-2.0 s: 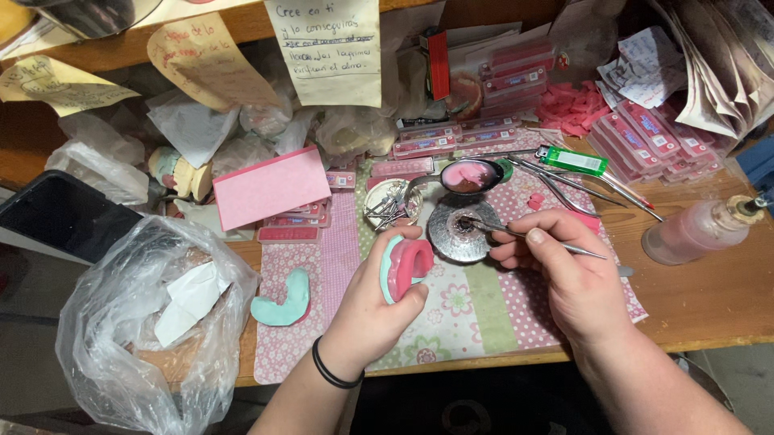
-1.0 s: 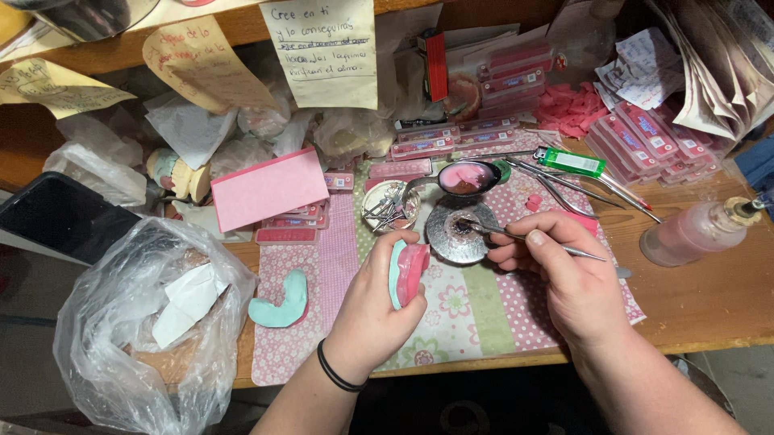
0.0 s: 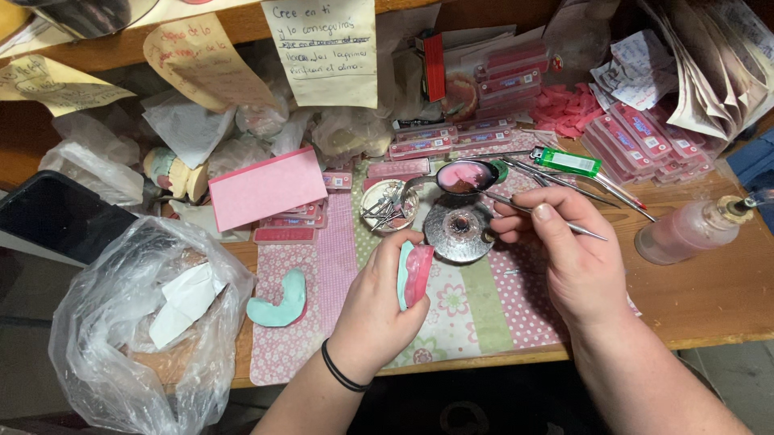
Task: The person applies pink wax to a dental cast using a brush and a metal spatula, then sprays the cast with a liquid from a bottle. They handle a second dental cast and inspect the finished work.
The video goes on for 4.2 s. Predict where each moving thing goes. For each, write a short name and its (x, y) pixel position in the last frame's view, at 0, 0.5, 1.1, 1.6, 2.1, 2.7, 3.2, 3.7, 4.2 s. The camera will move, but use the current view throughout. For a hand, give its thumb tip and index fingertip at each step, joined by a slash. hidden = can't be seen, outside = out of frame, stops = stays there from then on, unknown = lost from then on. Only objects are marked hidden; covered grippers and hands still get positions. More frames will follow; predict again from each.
slim metal wax spatula: (533, 213) (500, 276) (499, 297) (504, 279) (507, 253) (535, 219) (496, 297) stops
right hand: (537, 206)/(520, 202) (511, 289)/(485, 274) (503, 305)/(476, 294) (512, 292)/(492, 276) (520, 260)/(498, 249) (541, 216)/(521, 209) (502, 309)/(474, 295) (507, 310)/(480, 296) (507, 315)/(482, 298)

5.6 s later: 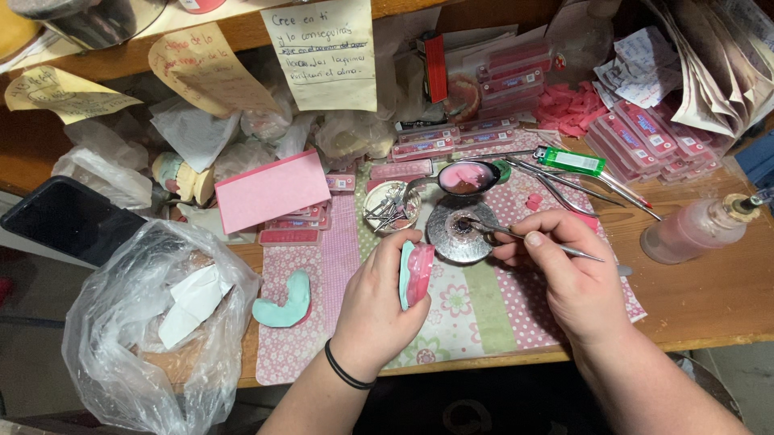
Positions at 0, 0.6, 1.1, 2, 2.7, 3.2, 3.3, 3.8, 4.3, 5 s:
slim metal wax spatula: (532, 240) (531, 240) (530, 241) (505, 291) (503, 293) (501, 300) (501, 295) (502, 282) (537, 236) (508, 260)
right hand: (529, 234)/(518, 230) (529, 233)/(518, 231) (529, 234)/(518, 230) (511, 303)/(481, 288) (507, 309)/(478, 292) (503, 317)/(472, 297) (505, 309)/(476, 288) (509, 296)/(483, 273) (533, 231)/(517, 219) (521, 268)/(498, 256)

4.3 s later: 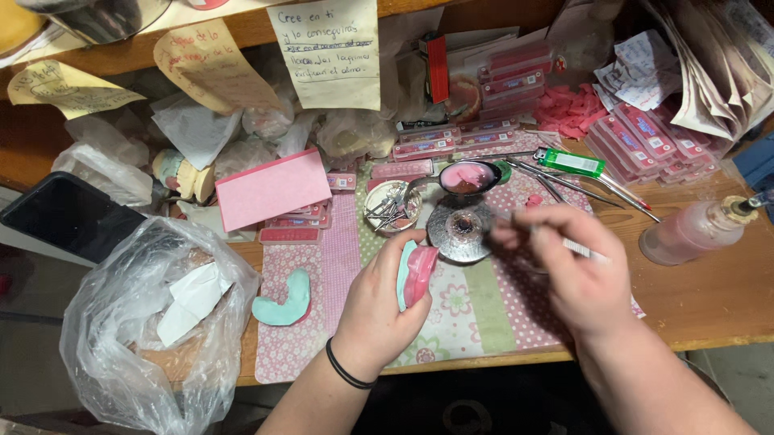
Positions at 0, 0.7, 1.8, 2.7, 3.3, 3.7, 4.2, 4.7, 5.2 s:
slim metal wax spatula: (539, 236) (511, 259) (492, 297) (535, 238) (534, 239) (545, 235) (542, 213) (503, 301) (501, 306)
left hand: (418, 295)/(420, 237) (419, 282)/(420, 236) (415, 286)/(419, 239) (432, 282)/(423, 241) (432, 279)/(422, 231) (431, 278)/(422, 233) (428, 287)/(424, 228) stops
right hand: (535, 230)/(519, 218) (524, 268)/(501, 256) (503, 314)/(480, 298) (528, 233)/(514, 227) (529, 234)/(517, 227) (539, 231)/(522, 222) (544, 206)/(527, 201) (507, 310)/(483, 299) (503, 318)/(477, 307)

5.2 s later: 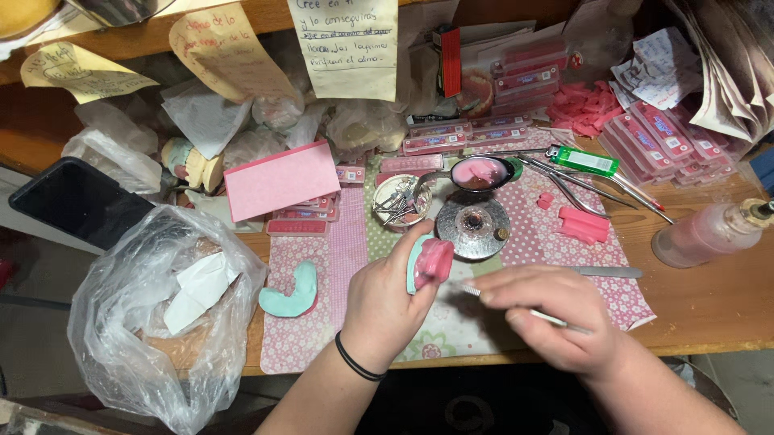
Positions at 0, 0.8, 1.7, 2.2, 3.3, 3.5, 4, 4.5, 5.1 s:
slim metal wax spatula: (510, 303) (508, 295) (544, 237) (546, 237) (545, 238) (545, 238) (519, 285) (516, 298) (517, 306)
left hand: (432, 279)/(430, 226) (436, 275)/(429, 226) (426, 290)/(426, 228) (427, 294)/(426, 229) (428, 296)/(428, 228) (428, 293)/(428, 228) (435, 280)/(430, 229) (431, 289)/(430, 229) (429, 290)/(430, 229)
right hand: (512, 316)/(485, 304) (518, 311)/(494, 296) (542, 229)/(526, 223) (543, 229)/(527, 224) (543, 230)/(527, 226) (543, 230)/(527, 226) (526, 297)/(496, 281) (518, 308)/(488, 295) (522, 320)/(489, 306)

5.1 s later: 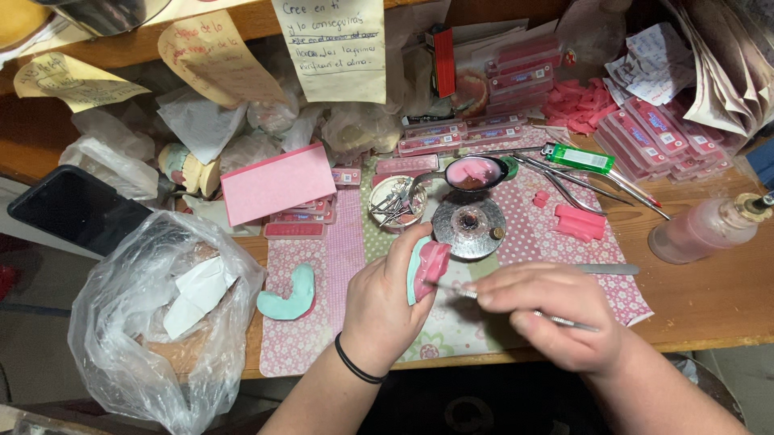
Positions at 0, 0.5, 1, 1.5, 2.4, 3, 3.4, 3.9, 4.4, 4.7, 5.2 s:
teal dental cast with pink wax rim: (427, 268) (425, 268) (426, 272) (429, 273) (427, 269) (426, 267) (423, 267) (426, 268) (422, 270) (417, 270) (406, 263)
slim metal wax spatula: (512, 304) (508, 314) (515, 276) (519, 271) (505, 312) (507, 307) (508, 301) (498, 310) (516, 277) (576, 212) (612, 217)
left hand: (426, 290)/(426, 229) (422, 295)/(425, 230) (430, 287)/(427, 231) (428, 297)/(429, 231) (427, 297)/(426, 230) (429, 285)/(426, 231) (432, 277)/(425, 231) (425, 293)/(425, 229) (425, 282)/(423, 229) (425, 267)/(416, 224) (416, 261)/(403, 232)
right hand: (517, 319)/(484, 305) (512, 325)/(481, 313) (523, 286)/(496, 266) (530, 278)/(502, 262) (509, 328)/(477, 309) (508, 323)/(478, 303) (513, 319)/(482, 297) (504, 329)/(472, 307) (524, 290)/(499, 266) (570, 212)/(553, 202) (592, 245)/(576, 209)

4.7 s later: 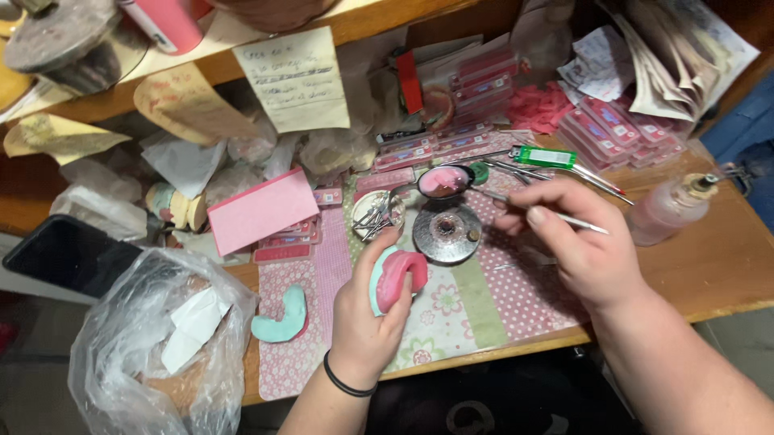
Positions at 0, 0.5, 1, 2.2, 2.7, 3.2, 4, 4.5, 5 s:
teal dental cast with pink wax rim: (398, 279) (387, 274) (385, 282) (397, 268) (396, 268) (368, 268) (366, 269) (353, 260) (358, 257)
slim metal wax spatula: (538, 209) (574, 211) (540, 243) (532, 245) stops
translucent pinkish squeeze bottle with nozzle: (669, 208) (669, 208) (669, 208) (460, 290) (463, 293) (463, 291) (439, 292) stops
left hand: (405, 276)/(393, 236) (396, 271)/(383, 245) (398, 289)/(391, 267) (387, 273)/(392, 250) (389, 274)/(388, 254) (374, 271)/(362, 253) (370, 280)/(358, 264) (362, 274)/(347, 248) (370, 291)/(331, 237)
right hand: (532, 209)/(517, 202) (557, 238)/(540, 207) (542, 242)/(516, 238) (449, 337)/(457, 265) (451, 336)/(461, 270) (453, 327)/(463, 269) (425, 325)/(441, 267) (422, 324)/(445, 269) (421, 318)/(451, 263)

